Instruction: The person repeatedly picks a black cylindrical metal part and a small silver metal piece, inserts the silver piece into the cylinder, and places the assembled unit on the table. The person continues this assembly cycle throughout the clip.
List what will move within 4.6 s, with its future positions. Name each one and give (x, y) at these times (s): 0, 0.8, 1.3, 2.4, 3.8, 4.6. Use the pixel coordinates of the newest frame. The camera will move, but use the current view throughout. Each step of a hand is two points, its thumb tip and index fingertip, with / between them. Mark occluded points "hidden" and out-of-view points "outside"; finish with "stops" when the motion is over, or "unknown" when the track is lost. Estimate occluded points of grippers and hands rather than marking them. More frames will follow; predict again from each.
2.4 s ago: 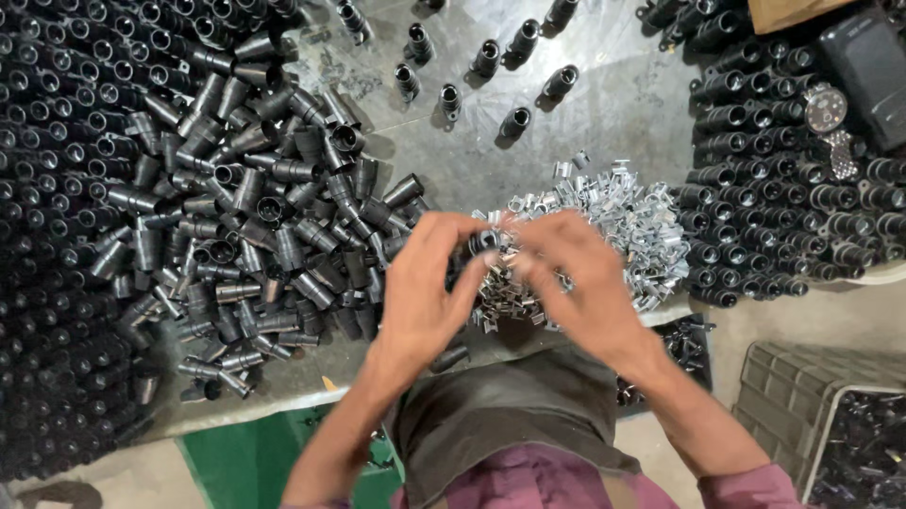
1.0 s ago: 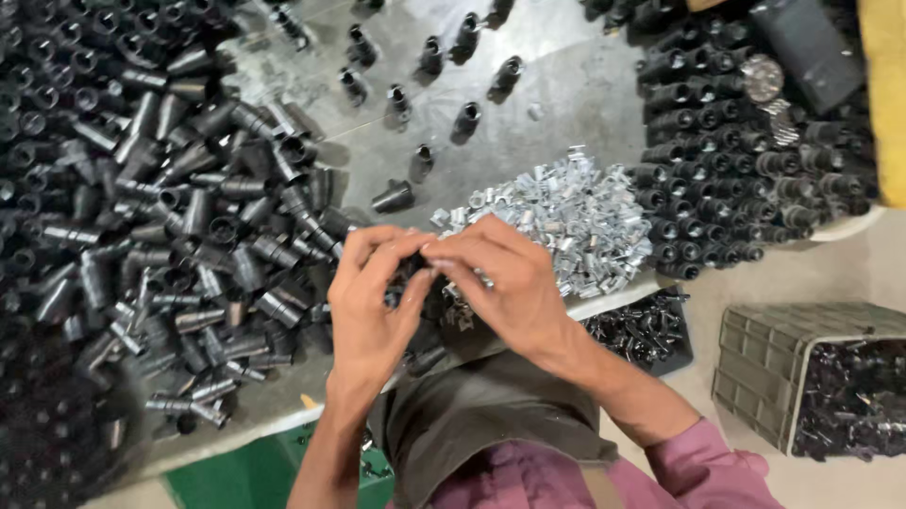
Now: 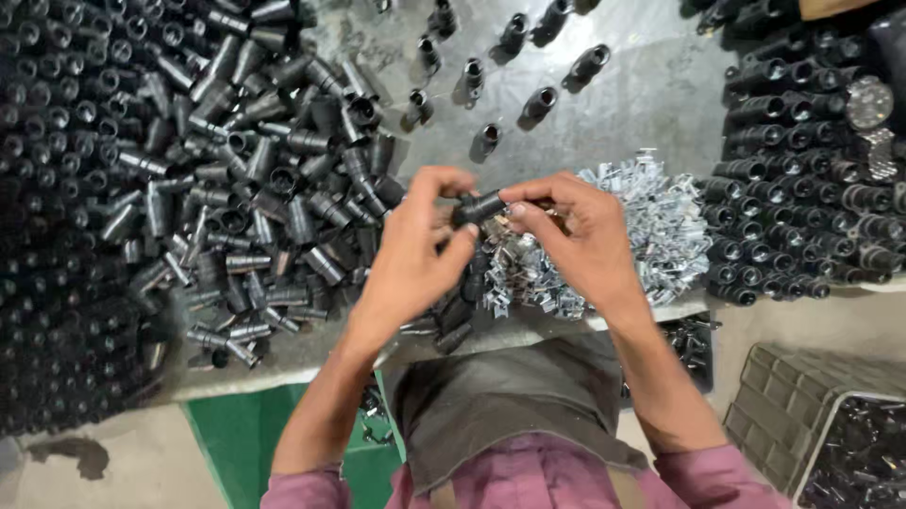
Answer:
black metal cylinder: (480, 208) (463, 220) (440, 168) stops
black metal cylinder: hidden hidden hidden (366, 53) (384, 35) (384, 35)
left hand: (465, 232)/(458, 188) (471, 225)/(457, 197) (382, 105)/(363, 59) (388, 56)/(352, 26) (347, 23)/outside (472, 233)/(475, 198)
right hand: (518, 212)/(509, 196) (489, 250)/(491, 201) (484, 198)/(482, 179) (586, 175)/(588, 154) (563, 161)/(572, 138) (499, 212)/(484, 194)

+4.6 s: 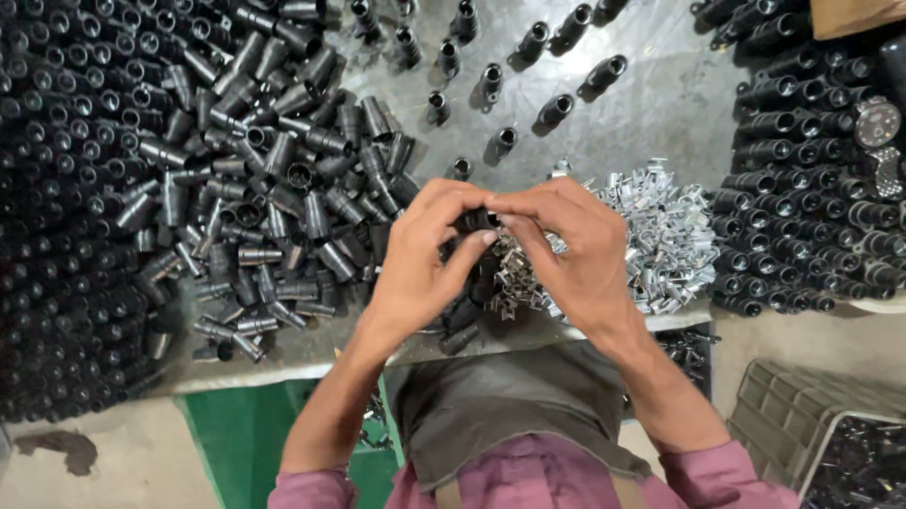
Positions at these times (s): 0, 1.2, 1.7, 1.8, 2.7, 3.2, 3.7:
black metal cylinder: (460, 171) (460, 171) (460, 171) (460, 171) (460, 171) (460, 171) (466, 135)
black metal cylinder: (476, 221) (386, 69) stops
black metal cylinder: hidden hidden (439, 198) (443, 215) (520, 258) (549, 136) (537, 117)
small silver metal clip: hidden (561, 185) (463, 206) (457, 211) hidden hidden hidden
left hand: (486, 238)/(491, 202) (394, 122)/(365, 95) (443, 218)/(436, 179) (452, 222)/(443, 199) (526, 265)/(507, 225) (485, 176)/(413, 123) (480, 137)/(364, 66)
right hand: (514, 217)/(500, 199) (563, 185)/(558, 168) (479, 209)/(470, 191) (477, 218)/(468, 201) (531, 266)/(532, 233) (561, 181)/(578, 155) (526, 180)/(494, 154)

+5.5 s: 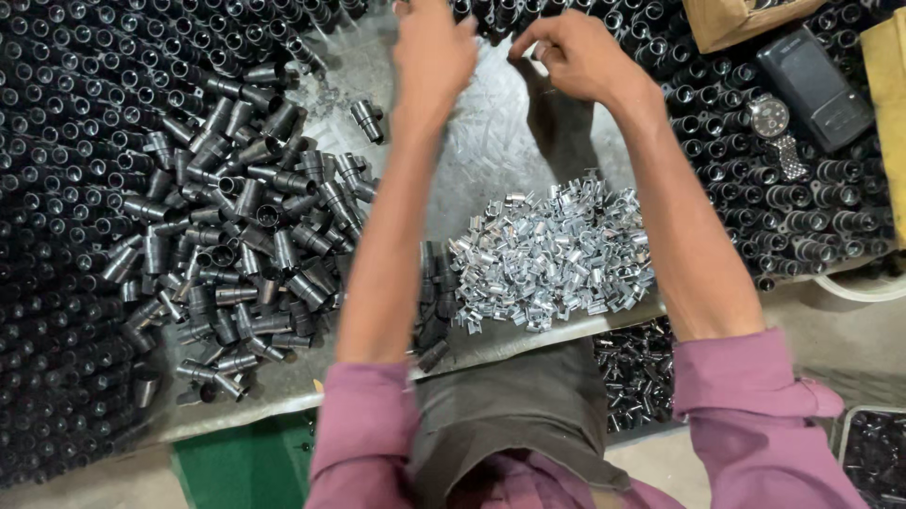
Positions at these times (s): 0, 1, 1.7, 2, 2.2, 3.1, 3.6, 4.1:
black metal cylinder: hidden (454, 217) (435, 202) (431, 163) stops
black metal cylinder: hidden hidden hidden hidden hidden (438, 260) (435, 259) (405, 124)
left hand: (469, 13)/outside (457, 227)/(461, 202) (452, 206)/(442, 179) (397, 195)/(397, 172) (393, 204)/(385, 182) (456, 265)/(447, 235) (452, 271)/(443, 241) (393, 149)/(387, 119)
right hand: (508, 37)/(472, 32) (502, 209)/(495, 195) (524, 201)/(512, 184) (515, 206)/(509, 188) (519, 194)/(515, 182) (469, 252)/(457, 235) (464, 264)/(452, 241) (501, 176)/(509, 163)

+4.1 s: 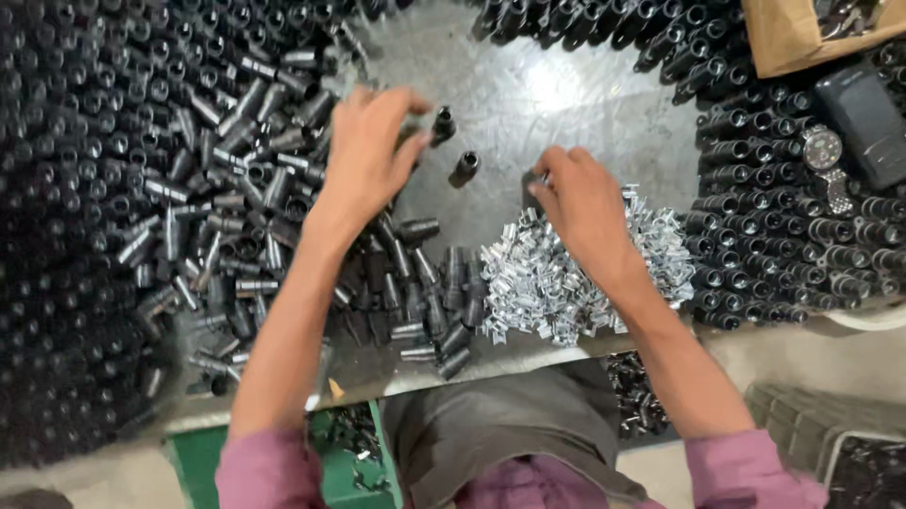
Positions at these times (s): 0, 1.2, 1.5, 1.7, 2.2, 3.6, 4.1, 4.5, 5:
black metal cylinder: hidden (516, 241) (509, 100) stops
black metal cylinder: hidden hidden hidden hidden (465, 239) (471, 79) stops
black metal cylinder: hidden hidden hidden hidden hidden (420, 202) (468, 247) (419, 107) (422, 77)
small silver metal clip: hidden hidden hidden (550, 213) (478, 231) hidden hidden hidden hidden
small silver metal clip: hidden hidden hidden hidden hidden (481, 225) (488, 242) hidden hidden
left hand: (426, 147)/(423, 116) (509, 250)/(510, 218) (512, 106)/(498, 69) (386, 140)/(362, 109) (458, 247)/(458, 213) (414, 215)/(405, 182) (478, 258)/(467, 227) (426, 126)/(404, 111) (409, 205)/(381, 183)
right hand: (534, 183)/(542, 171) (550, 250)/(545, 223) (577, 192)/(586, 179) (551, 215)/(554, 200) (495, 233)/(486, 220) (492, 227)/(484, 210) (493, 248)/(486, 227) (603, 190)/(610, 168) (594, 179)/(597, 172)

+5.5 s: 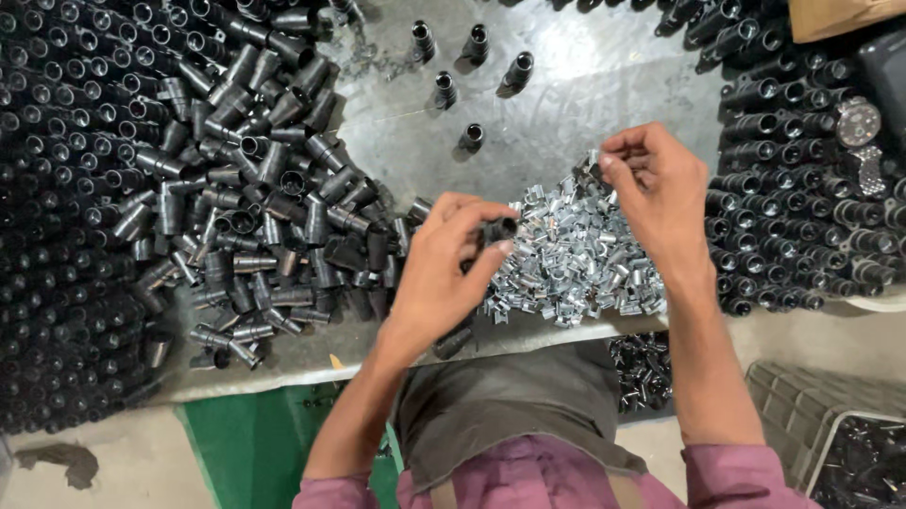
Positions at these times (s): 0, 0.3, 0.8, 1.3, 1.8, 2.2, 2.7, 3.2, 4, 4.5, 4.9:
black metal cylinder: (497, 230) (517, 235) (519, 207) (528, 155) (521, 125) stops
black metal cylinder: hidden hidden hidden hidden hidden (469, 223) (476, 235) outside outside stops
black metal cylinder: hidden hidden hidden hidden hidden hidden hidden hidden (448, 211) (464, 250) (415, 103)
small silver metal clip: (597, 157) (589, 152) (541, 205) hidden hidden hidden hidden hidden hidden hidden hidden
left hand: (502, 247)/(508, 216) (522, 252)/(531, 216) (516, 224)/(522, 189) (533, 176)/(536, 146) (420, 209)/(434, 199) (466, 226)/(483, 202) (496, 241)/(498, 212) outside (451, 223)/(442, 194) (477, 262)/(469, 229) (406, 130)/(395, 85)
right hand: (603, 160)/(610, 146) (588, 160)/(594, 138) (559, 205)/(553, 184) (595, 176)/(599, 153) (550, 185)/(555, 174) (501, 226)/(493, 207) (510, 244)/(499, 214) (612, 159)/(615, 140) (485, 216)/(480, 200) (493, 250)/(488, 229) (574, 167)/(584, 163)

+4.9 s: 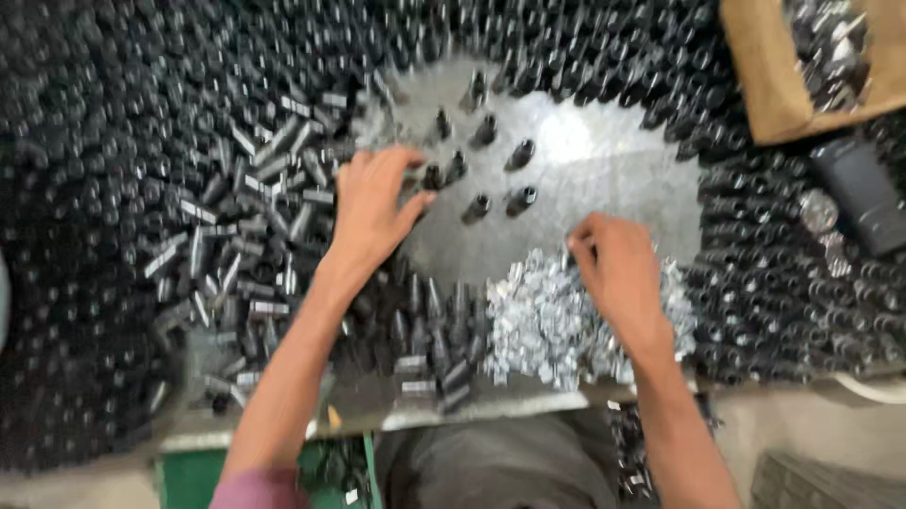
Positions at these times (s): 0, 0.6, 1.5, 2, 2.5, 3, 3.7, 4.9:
black metal cylinder: hidden (424, 254) (465, 304) (446, 305) (402, 224) (415, 131) stops
black metal cylinder: hidden hidden hidden hidden hidden hidden (447, 273) (461, 252)
left hand: (422, 198)/(415, 161) (423, 268)/(424, 235) (474, 316)/(475, 281) (457, 316)/(449, 286) (420, 225)/(416, 203) (359, 168)/(355, 146) (464, 282)/(455, 256) (446, 319)/(449, 291)
right hand: (571, 239)/(579, 236) (568, 243)/(570, 229) (496, 305)/(489, 288) (491, 312)/(482, 293) (491, 294)/(482, 272) (491, 278)/(489, 263) (555, 274)/(546, 254) (467, 320)/(460, 296)

